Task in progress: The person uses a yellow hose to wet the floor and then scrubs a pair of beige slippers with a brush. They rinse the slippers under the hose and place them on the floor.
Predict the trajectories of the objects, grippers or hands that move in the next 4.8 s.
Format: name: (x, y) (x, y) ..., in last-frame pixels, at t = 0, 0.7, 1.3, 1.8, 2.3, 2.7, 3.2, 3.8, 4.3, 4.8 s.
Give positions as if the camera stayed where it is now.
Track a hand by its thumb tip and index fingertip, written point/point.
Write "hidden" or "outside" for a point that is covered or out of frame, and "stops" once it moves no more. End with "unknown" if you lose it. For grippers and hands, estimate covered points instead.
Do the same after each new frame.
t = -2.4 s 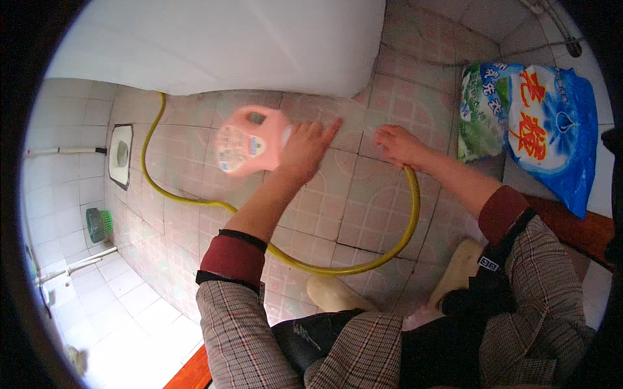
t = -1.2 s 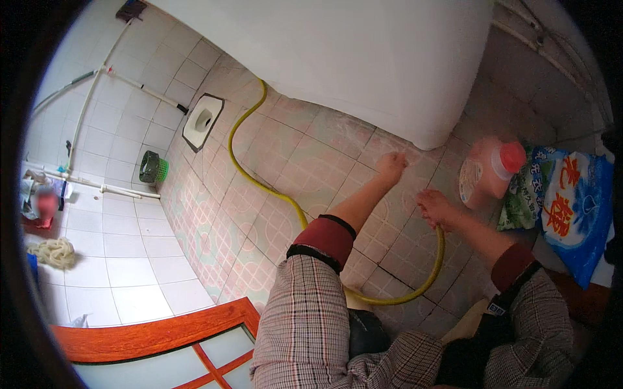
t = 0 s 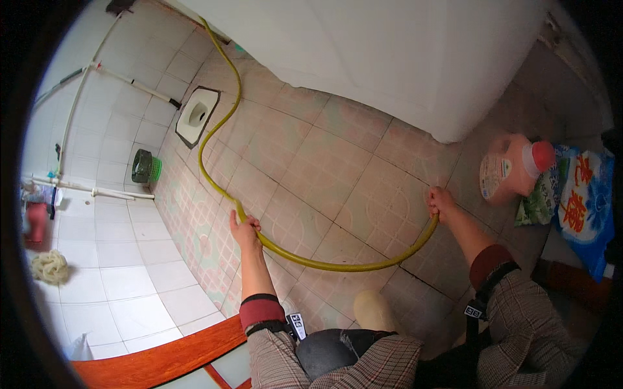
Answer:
yellow hose: (277, 251) (284, 245) (298, 242) (312, 232) (324, 227) (323, 249) (332, 220) (339, 227) (353, 232) (360, 234)
left hand: (251, 220)/(232, 210) (281, 198)/(264, 167) (297, 200)/(283, 170) (312, 196)/(297, 171) (311, 198)/(299, 173) (315, 206)/(320, 196) (312, 269)/(336, 258) (319, 287)/(344, 277) (331, 294)/(358, 286) (344, 292)/(368, 285)
right hand: (430, 189)/(431, 195) (431, 180)/(434, 187) (434, 185)/(437, 185) (450, 176)/(452, 172) (469, 144)/(470, 154) (434, 175)/(435, 183) (434, 165)/(435, 173) (428, 161)/(430, 169) (421, 172)/(425, 174) (402, 196)/(408, 199)

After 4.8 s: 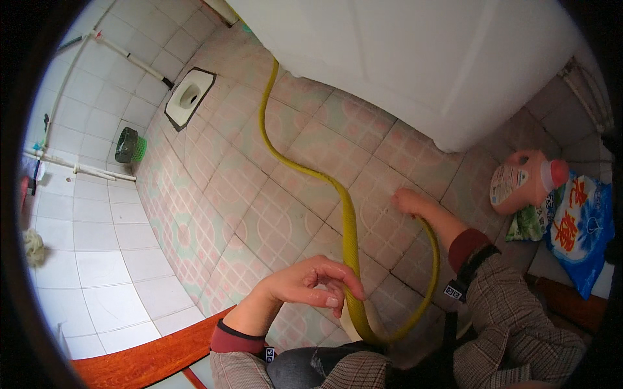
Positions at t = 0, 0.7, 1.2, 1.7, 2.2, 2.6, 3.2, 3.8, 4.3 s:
yellow hose: (349, 238) (351, 274) (371, 257) (327, 264) (375, 290) (396, 267) (406, 265) (479, 277) (462, 275)
left hand: (336, 304)/(360, 296) (350, 242)/(370, 234) (371, 179)/(388, 167) (344, 176)/(367, 160) (371, 249)/(370, 240) (429, 275)/(442, 248) (453, 312)/(450, 307) (475, 281)/(465, 260) (483, 363)/(479, 344)
right hand: (393, 201)/(399, 204) (412, 237)/(417, 240) (481, 241)/(485, 245) (445, 223)/(440, 233) (490, 290)/(498, 272) (468, 340)/(487, 320) (479, 299)/(475, 293) (511, 295)/(507, 296) (488, 359)/(481, 363)

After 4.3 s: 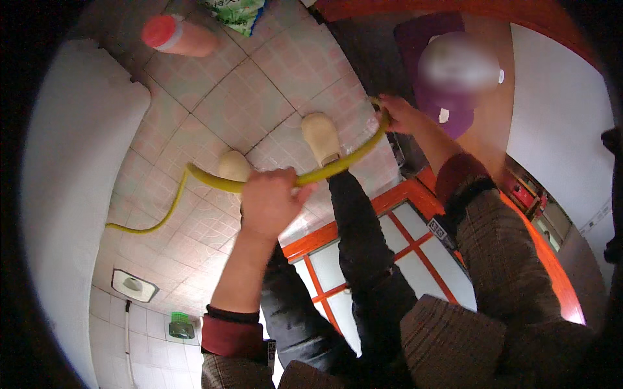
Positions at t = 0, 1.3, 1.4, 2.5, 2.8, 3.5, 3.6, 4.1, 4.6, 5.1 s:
yellow hose: (226, 184) (258, 201) (259, 201) (268, 169) (313, 183) (456, 211) (457, 214) (428, 226) (254, 343) (260, 360)
left hand: (312, 187)/(289, 187) (337, 225)/(321, 221) (336, 225)/(319, 222) (267, 191)/(238, 201) (312, 202)/(285, 209) (444, 212)/(434, 207) (446, 216)/(436, 212) (410, 232)/(396, 226) (306, 288)/(283, 282) (284, 318)/(267, 312)
right hand: (376, 96)/(376, 102) (404, 186)/(401, 181) (403, 183)/(401, 178) (365, 224)/(359, 218) (364, 248)/(359, 240) (393, 257)/(388, 250) (394, 257)/(388, 249) (408, 251)/(405, 244) (456, 215)/(453, 229) (538, 183)/(524, 186)

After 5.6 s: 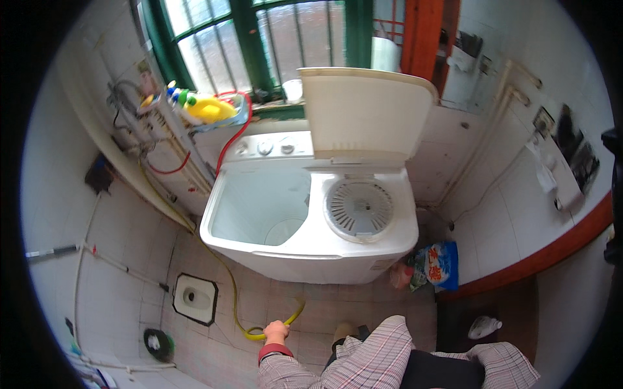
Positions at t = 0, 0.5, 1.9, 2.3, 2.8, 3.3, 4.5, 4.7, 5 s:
yellow hose: (247, 335) (335, 298) hidden hidden hidden hidden outside outside outside
white scrub brush: hidden hidden hidden hidden hidden hidden (521, 299) (506, 305) (478, 304)
left hand: (290, 326)/(280, 326) (329, 310)/(317, 311) (477, 273)/(468, 275) (488, 259)/(481, 263) (490, 258)/(483, 264) (487, 283)/(479, 295) outside outside outside
right hand: (476, 331)/(470, 337) (489, 383)/(485, 386) (553, 295)/(551, 294) (574, 206)/(574, 201) (567, 193)/(567, 192) (585, 233)/(583, 230) (528, 301)/(519, 303) (511, 305)/(505, 307) (480, 303)/(476, 309)

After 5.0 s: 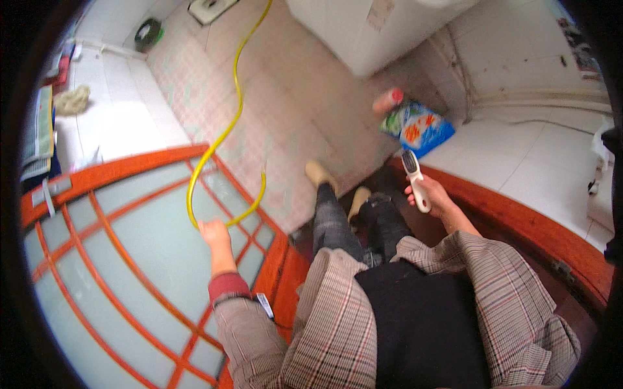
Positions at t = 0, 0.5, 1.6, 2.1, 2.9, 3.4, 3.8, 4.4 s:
yellow hose: (194, 180) (200, 110) outside outside outside outside outside (194, 18)
white scrub brush: (416, 179) (408, 40) outside outside hidden hidden hidden outside
left hand: (217, 226)/(218, 230) (220, 140)/(214, 145) outside outside outside outside outside (187, 26)/(186, 34)
right hand: (418, 179)/(409, 180) (414, 38)/(403, 40) outside outside unknown

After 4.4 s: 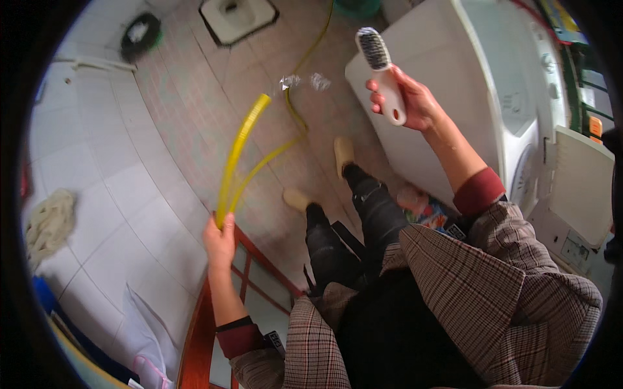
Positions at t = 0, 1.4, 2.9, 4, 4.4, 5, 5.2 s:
yellow hose: (229, 180) (256, 39) (247, 41) (248, 36) (250, 34) (257, 28) (259, 26)
white scrub brush: (382, 74) (366, 124) (339, 117) (347, 134) (353, 130) (360, 120) (361, 156)
left hand: (230, 213)/(226, 218) (240, 54)/(229, 68) (240, 65)/(233, 83) (247, 60)/(235, 76) (233, 63)/(228, 78) (231, 68)/(227, 80) (229, 67)/(226, 81)
right hand: (397, 70)/(374, 65) (365, 131)/(369, 118) (351, 131)/(344, 120) (351, 140)/(341, 131) (355, 136)/(348, 124) (361, 133)/(364, 125) (361, 152)/(362, 144)

